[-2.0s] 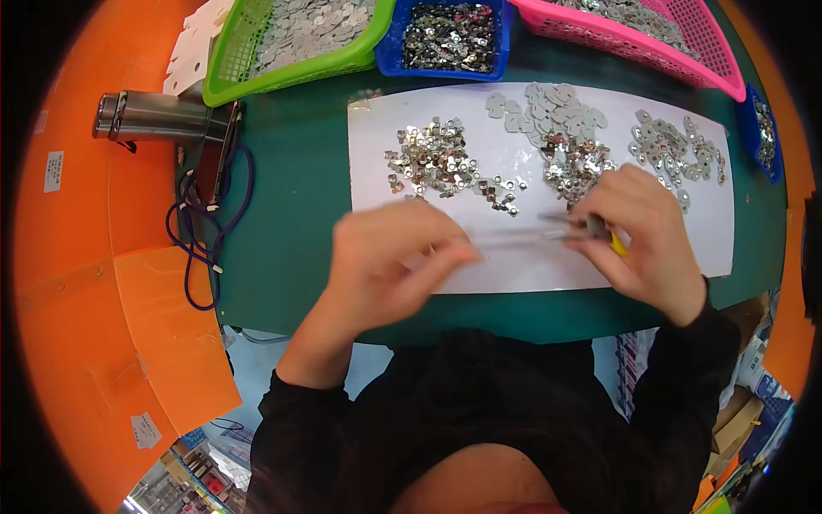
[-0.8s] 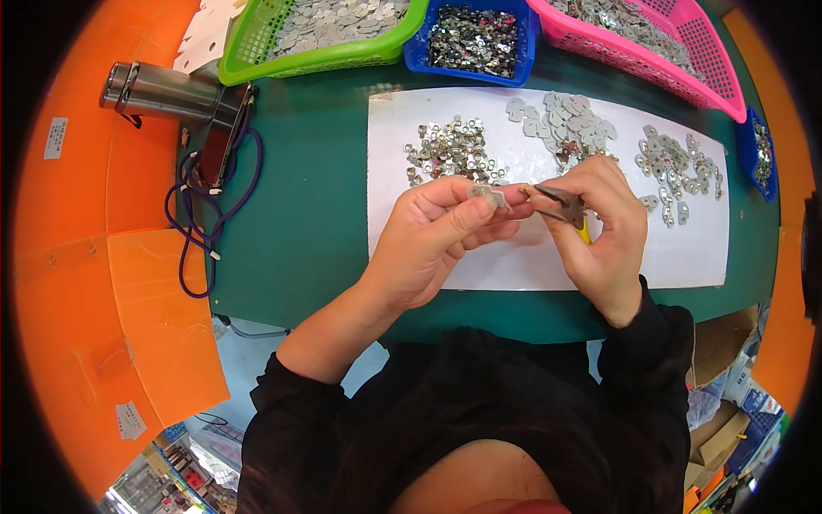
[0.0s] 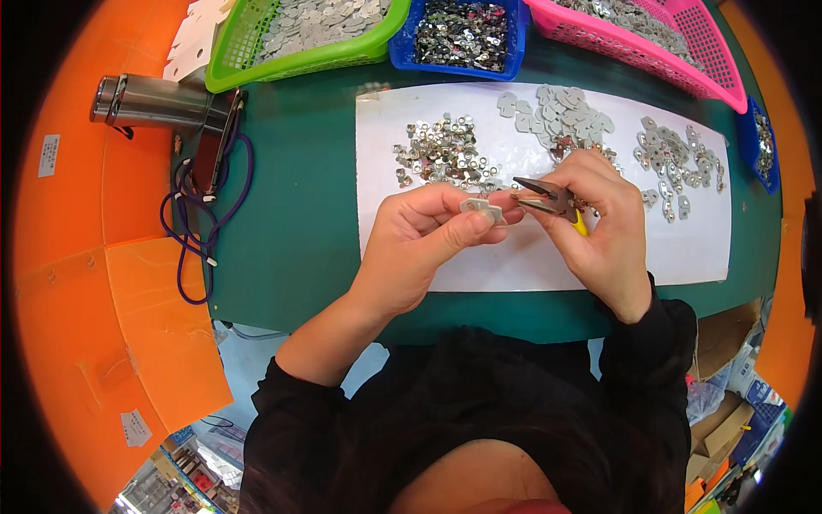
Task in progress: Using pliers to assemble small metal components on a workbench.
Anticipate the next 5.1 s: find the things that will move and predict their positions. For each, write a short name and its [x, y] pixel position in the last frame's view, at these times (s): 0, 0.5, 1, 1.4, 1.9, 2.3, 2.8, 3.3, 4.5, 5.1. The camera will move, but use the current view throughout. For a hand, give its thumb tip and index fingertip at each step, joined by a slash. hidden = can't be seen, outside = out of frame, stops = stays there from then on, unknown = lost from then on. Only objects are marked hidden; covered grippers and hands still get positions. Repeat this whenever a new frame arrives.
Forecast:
yellow-handled needle-nose pliers: [563, 202] [559, 204] [555, 205] [553, 204] [565, 187] [556, 290] [525, 351] [564, 334] [558, 228] [558, 209]
small gray plate: [483, 211] [483, 213] [479, 206] [479, 206] [463, 192] [432, 153] [434, 148] [508, 227] [495, 219] [514, 272]
small shiny metal clip: [515, 197] hidden hidden hidden hidden [498, 305] hidden hidden hidden [515, 268]
left hand: [479, 215]/[494, 213] [483, 219]/[496, 211] [476, 205]/[483, 222] [478, 209]/[490, 215] [466, 194]/[477, 197] [435, 157]/[448, 159] [437, 152]/[452, 151] [507, 228]/[512, 240] [489, 218]/[497, 229] [497, 258]/[507, 243]
right hand: [544, 213]/[544, 196] [546, 215]/[543, 197] [545, 216]/[540, 198] [544, 215]/[539, 196] [562, 190]/[554, 170] [561, 268]/[541, 257] [531, 340]/[519, 323] [551, 334]/[547, 328] [537, 223]/[531, 202] [522, 247]/[521, 244]

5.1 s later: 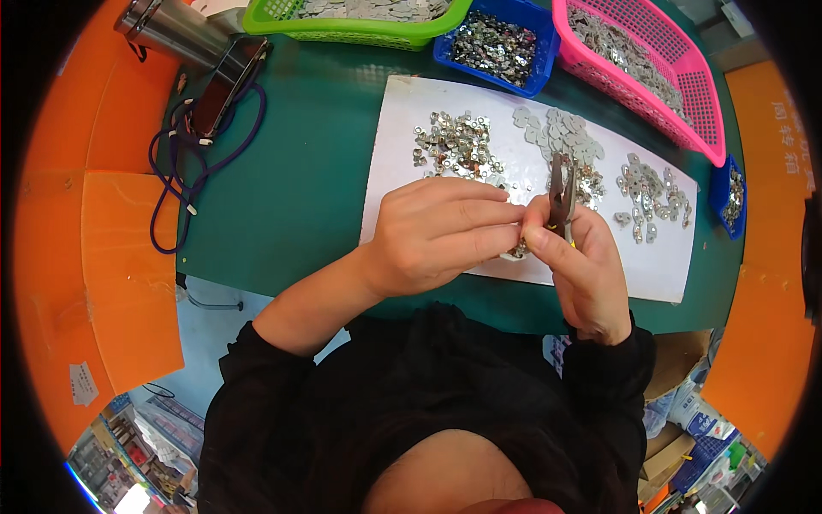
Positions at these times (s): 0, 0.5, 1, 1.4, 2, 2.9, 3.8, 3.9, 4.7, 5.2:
yellow-handled needle-nose pliers: [561, 206] [570, 254] [562, 255] [542, 237] [552, 242] [523, 248] [526, 235] [526, 235] [517, 237] [514, 235]
small gray plate: [512, 254] [505, 259] [492, 239] [493, 233] [485, 214] [480, 214] [476, 199] stops
small shiny metal clip: [520, 248] [516, 253] [504, 234] [507, 231] [497, 218] [491, 219] [490, 202] stops
left hand: [498, 241]/[511, 228] [496, 247]/[511, 233] [497, 239]/[506, 217] [493, 231]/[506, 208] [486, 214]/[494, 209] [475, 212]/[486, 216] [478, 201]/[479, 212] [478, 201]/[479, 212] [474, 203]/[476, 210] [470, 204]/[476, 210]
right hand: [528, 231]/[523, 231] [521, 253]/[531, 242] [554, 245]/[556, 217] [551, 238]/[557, 198] [543, 251]/[545, 227] [510, 264]/[523, 265] [507, 249]/[536, 252] [506, 248]/[535, 252] [500, 250]/[526, 254] [498, 244]/[522, 249]

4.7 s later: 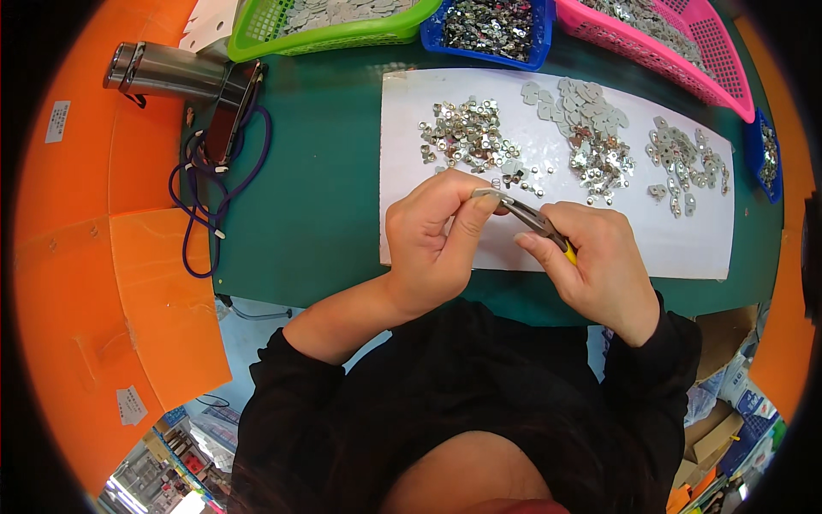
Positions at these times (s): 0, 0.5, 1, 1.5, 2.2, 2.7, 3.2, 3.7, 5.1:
yellow-handled needle-nose pliers: [542, 226] [540, 224] [584, 215] [721, 229] [683, 236] [563, 112] [537, 249] [623, 186] [604, 199]
small gray plate: [487, 194] [486, 194] [534, 186] hidden hidden hidden hidden hidden hidden
small gray plate: hidden hidden hidden hidden hidden hidden [518, 173] [494, 192] [521, 199]
left hand: [489, 196]/[492, 203] [484, 197]/[494, 202] [492, 199]/[504, 187] [471, 182]/[481, 153] [488, 188]/[502, 168] [494, 185]/[508, 170] [500, 178]/[525, 179] [487, 181]/[487, 198] [513, 198]/[512, 172]
right hand: [524, 243]/[553, 244] [523, 235]/[549, 238] [573, 216]/[598, 224] [700, 214]/[703, 218] [643, 204]/[645, 186] [572, 123]/[568, 103] [553, 192]/[548, 176] [606, 175]/[607, 153] [546, 191]/[541, 185]

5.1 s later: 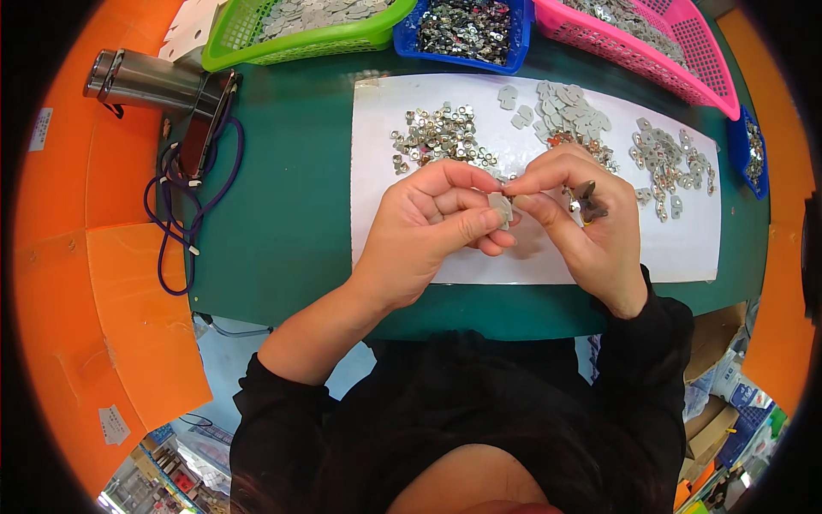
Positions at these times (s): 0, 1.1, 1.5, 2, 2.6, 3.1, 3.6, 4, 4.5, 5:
yellow-handled needle-nose pliers: [588, 206] [584, 268] [570, 288] [594, 231] [543, 208] [543, 209] [546, 215] [541, 222] [572, 235] [549, 261]
small gray plate: [500, 209] [500, 214] [499, 224] [483, 218] [482, 210] [487, 213] [499, 218] [502, 231] [494, 235] [502, 242]
small shiny metal clip: [506, 191] [506, 206] [505, 220] [490, 211] [490, 202] [496, 203] [507, 211] [506, 229] hidden hidden
left hand: [491, 209]/[490, 181] [486, 220]/[496, 190] [492, 223]/[504, 201] [460, 216]/[473, 197] [469, 213]/[475, 192] [471, 216]/[477, 198] [477, 214]/[488, 199] [481, 236]/[485, 224] [477, 239]/[478, 232] [490, 238]/[485, 237]
right hand: [526, 199]/[521, 193] [528, 222]/[528, 205] [521, 233]/[527, 224] [553, 213]/[561, 201] [556, 204]/[554, 190] [563, 199]/[553, 187] [554, 195]/[566, 197] [555, 200]/[571, 200] [568, 228]/[583, 229] [528, 289]/[569, 310]

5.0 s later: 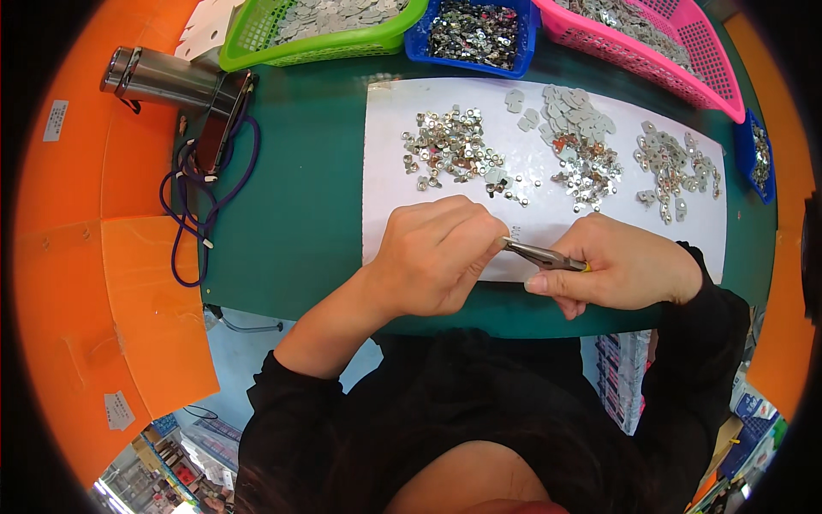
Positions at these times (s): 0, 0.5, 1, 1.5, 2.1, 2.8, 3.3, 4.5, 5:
yellow-handled needle-nose pliers: [552, 260] [548, 265] [555, 246] [556, 240] [553, 246] [582, 221] [556, 259] [606, 304] [591, 273]
small gray plate: [506, 240] [498, 250] [494, 228] [506, 238] [509, 244] [482, 219] [466, 176] [542, 242] [513, 214]
small shiny metal clip: hidden hidden hidden hidden hidden hidden [522, 231] [557, 243] [544, 220]
left hand: [494, 236]/[490, 235] [483, 240]/[481, 248] [484, 224]/[477, 236] [493, 231]/[488, 244] [496, 244]/[492, 250] [482, 219]/[468, 234] [446, 166]/[467, 190] [520, 231]/[543, 253] [488, 209]/[524, 221]
right hand: [531, 286]/[571, 308] [525, 299]/[568, 307] [560, 252]/[569, 243] [562, 247]/[575, 242] [571, 253]/[580, 245] [583, 217]/[582, 206] [549, 232]/[545, 220] [558, 244]/[573, 237] [554, 227]/[554, 218]

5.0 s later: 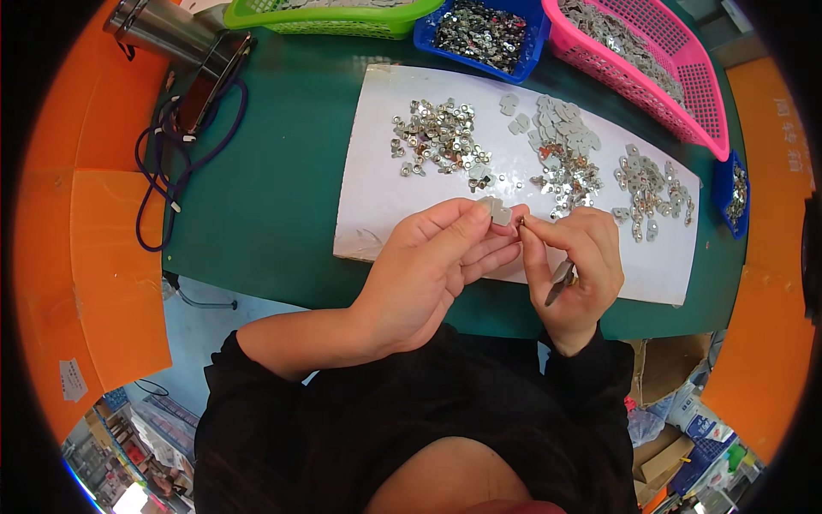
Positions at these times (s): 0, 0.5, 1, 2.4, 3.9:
yellow-handled needle-nose pliers: [563, 278] [561, 268] [584, 257] [567, 300] [546, 243]
small gray plate: [496, 211] [492, 212] [492, 204] [493, 236] [499, 250]
small shiny metal clip: [521, 222] [522, 219] [521, 226] [508, 242] [508, 243]
left hand: [472, 202]/[505, 219] [472, 206]/[504, 222] [472, 198]/[492, 219] [490, 235]/[493, 245] [491, 247]/[512, 224]
right hand: [531, 230]/[534, 220] [536, 224]/[538, 217] [531, 230]/[542, 216] [512, 249]/[531, 234] [545, 211]/[569, 222]

